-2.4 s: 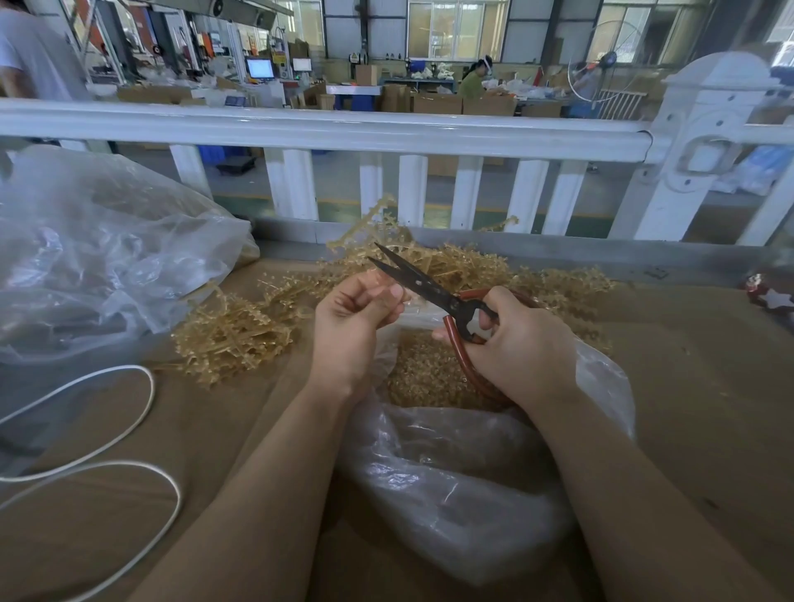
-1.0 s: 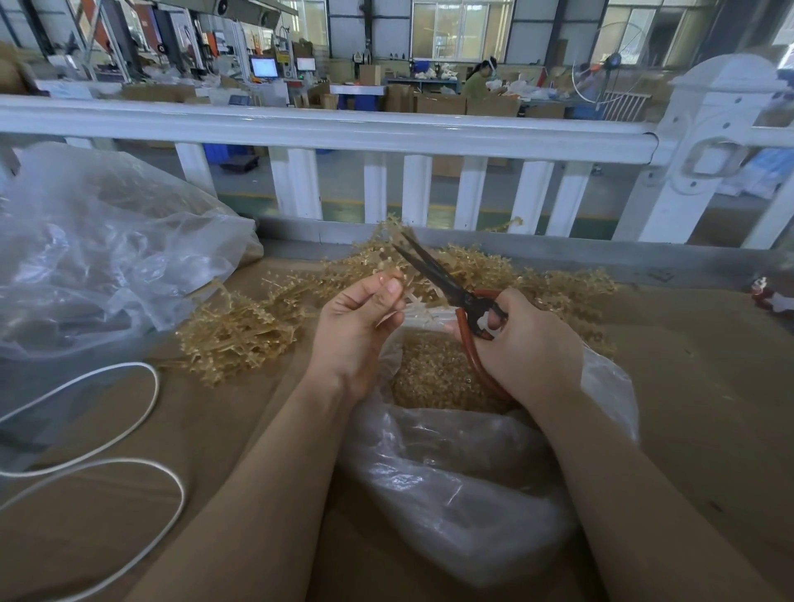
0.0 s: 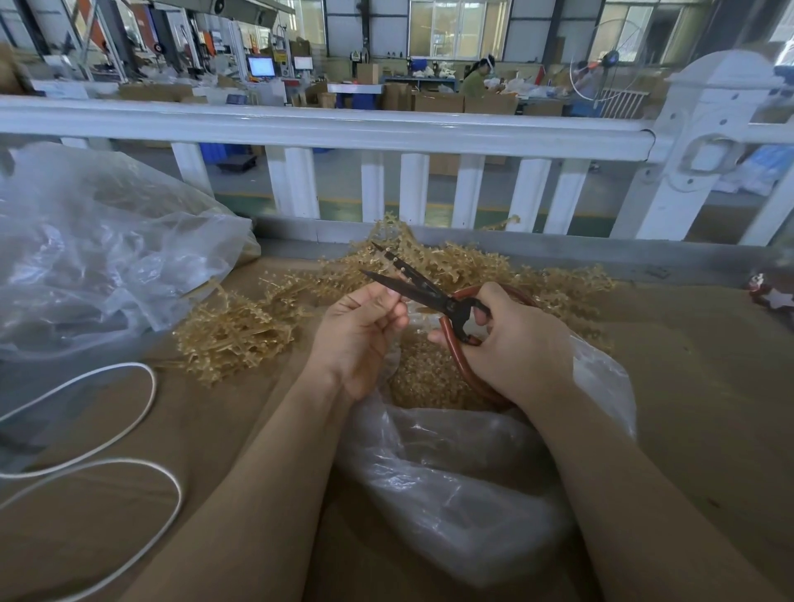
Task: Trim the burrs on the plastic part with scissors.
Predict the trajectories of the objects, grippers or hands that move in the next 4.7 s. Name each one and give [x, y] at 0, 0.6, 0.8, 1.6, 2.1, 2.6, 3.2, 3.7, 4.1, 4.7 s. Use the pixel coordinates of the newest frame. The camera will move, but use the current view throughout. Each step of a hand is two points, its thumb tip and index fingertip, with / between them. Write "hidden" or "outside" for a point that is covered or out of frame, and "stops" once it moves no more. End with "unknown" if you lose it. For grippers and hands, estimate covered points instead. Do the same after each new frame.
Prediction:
translucent amber plastic sprue: [399, 271] [400, 269] [401, 270] [404, 276] [409, 277] [410, 278] [412, 279] [412, 270] [414, 272] [423, 283]
left hand: [398, 297]/[400, 295] [405, 295]/[400, 293] [410, 297]/[406, 297] [396, 291]/[407, 296] [386, 283]/[404, 291] [390, 282]/[407, 281] [392, 284]/[410, 285] [389, 278]/[402, 281] [400, 285]/[417, 283] [412, 285]/[429, 284]

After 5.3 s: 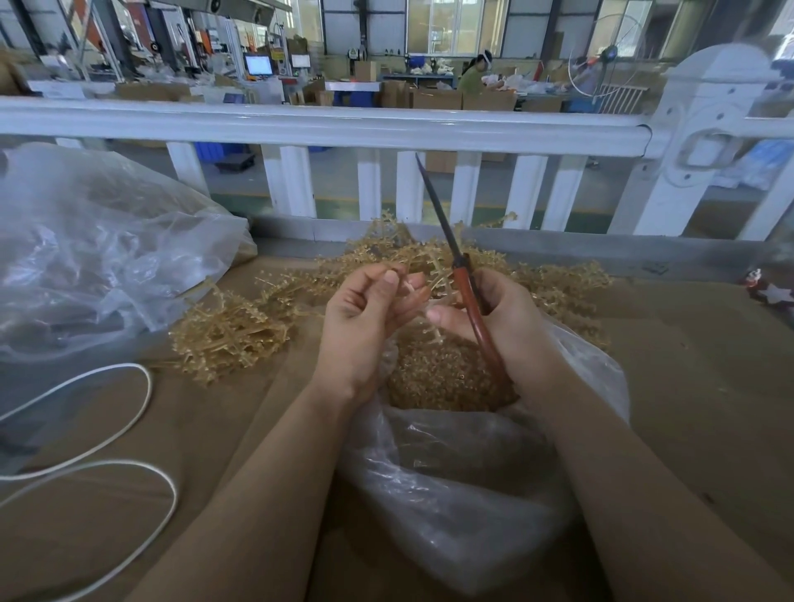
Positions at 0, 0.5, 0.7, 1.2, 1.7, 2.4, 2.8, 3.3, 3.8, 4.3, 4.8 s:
red-handled scissors: [462, 267] [466, 259] [471, 252] [477, 255] [485, 249] [500, 244] [482, 252] [477, 252] [477, 250] [453, 302] [454, 303]
translucent amber plastic sprue: [427, 283] [430, 275] [435, 276] [343, 261] [401, 288] [427, 317] [413, 288] [408, 294] [406, 292] [385, 304] [390, 302]
left hand: [393, 277]/[405, 275] [449, 325]/[431, 318] [441, 322]/[447, 320] [363, 276]/[373, 273] [432, 307]/[433, 300] [465, 348]/[459, 306] [427, 302]/[431, 309] [441, 307]/[441, 309] [435, 297]/[435, 305] [394, 283]/[399, 292] [400, 288]/[399, 297]
right hand: [419, 312]/[445, 294] [434, 309]/[453, 285] [431, 298]/[454, 276] [446, 286]/[459, 292] [439, 285]/[463, 283] [451, 288]/[477, 280] [440, 297]/[464, 289] [434, 296]/[459, 287] [436, 295]/[458, 290] [423, 335]/[457, 310] [426, 334]/[477, 320]

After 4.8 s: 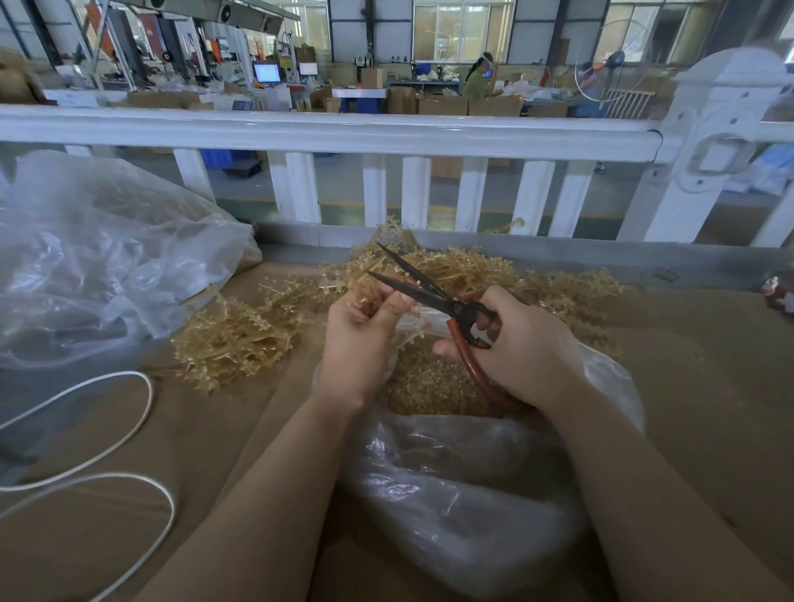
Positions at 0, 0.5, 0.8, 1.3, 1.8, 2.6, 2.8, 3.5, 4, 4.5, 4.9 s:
red-handled scissors: [460, 312] [459, 312] [458, 311] [459, 313] [461, 313] [457, 314] [457, 311] [455, 290] [462, 282] [453, 296] [455, 312]
translucent amber plastic sprue: [395, 310] [392, 307] [392, 309] [388, 307] [390, 308] [390, 312] [393, 314] [415, 320] [424, 325] [415, 322] [413, 327]
left hand: [405, 297]/[403, 305] [403, 298]/[403, 309] [411, 299]/[411, 312] [394, 290]/[401, 302] [399, 295]/[408, 306] [403, 302]/[411, 315] [402, 301]/[408, 308] [408, 275]/[421, 316] [421, 314]/[430, 316] [402, 295]/[412, 302] [394, 297]/[409, 302]
right hand: [431, 344]/[483, 329] [434, 348]/[487, 335] [433, 347]/[484, 332] [435, 348]/[486, 334] [436, 344]/[492, 333] [434, 347]/[489, 335] [431, 339]/[465, 326] [443, 329]/[444, 331] [443, 319]/[446, 322] [422, 322]/[447, 303] [425, 342]/[456, 313]

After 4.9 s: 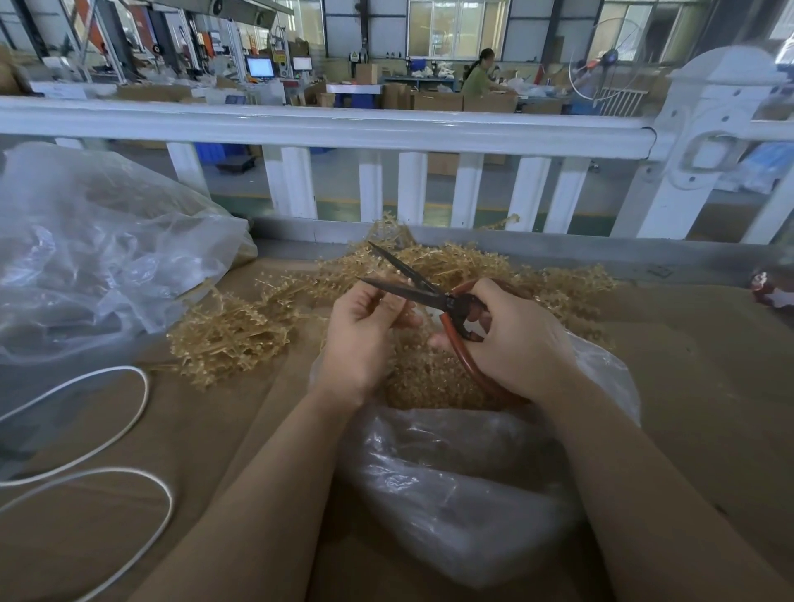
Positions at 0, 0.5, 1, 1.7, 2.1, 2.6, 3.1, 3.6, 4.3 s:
red-handled scissors: [454, 305] [454, 308] [453, 310] [458, 303] [457, 306] [456, 304] [456, 305] [455, 305] [466, 275]
left hand: [394, 291]/[408, 295] [397, 293]/[411, 294] [402, 295]/[412, 303] [386, 278]/[402, 286] [391, 292]/[402, 284] [393, 291]/[405, 284] [401, 297]/[410, 297] [401, 294]/[408, 303] [404, 288]/[409, 277]
right hand: [425, 335]/[455, 307] [428, 335]/[458, 314] [422, 336]/[457, 324] [438, 325]/[460, 321] [443, 320]/[462, 316] [445, 321]/[463, 311] [452, 324]/[462, 306] [446, 318]/[462, 310] [443, 303]/[450, 309]

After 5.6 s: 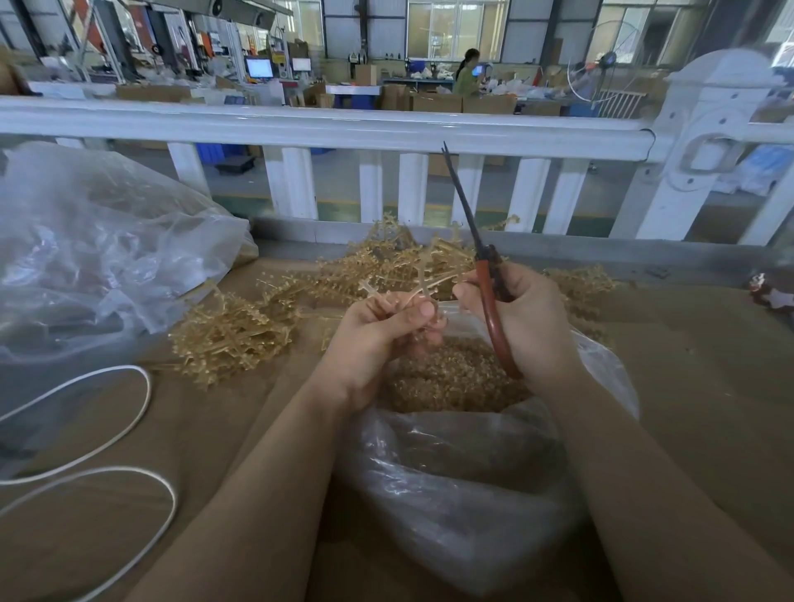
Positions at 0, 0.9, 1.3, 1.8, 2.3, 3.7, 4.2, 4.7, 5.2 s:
red-handled scissors: [483, 256] [451, 308] stops
translucent amber plastic sprue: [416, 288] [360, 265] [358, 261] [364, 262] [363, 262] [371, 262] [369, 260] [376, 262] [375, 259]
left hand: [431, 309]/[436, 313] [387, 291]/[385, 287] [389, 288]/[381, 285] [394, 295]/[381, 282] [397, 294]/[385, 286] [397, 293]/[392, 299] [393, 288]/[388, 285] [398, 284]/[399, 293] [387, 285]/[392, 293]
right hand: [451, 284]/[461, 282] [422, 333]/[457, 314] [421, 332]/[457, 315] [425, 327]/[463, 316] [423, 335]/[453, 318] [430, 328]/[466, 314] [428, 328]/[461, 313] [434, 324]/[467, 305] [428, 327]/[478, 322]

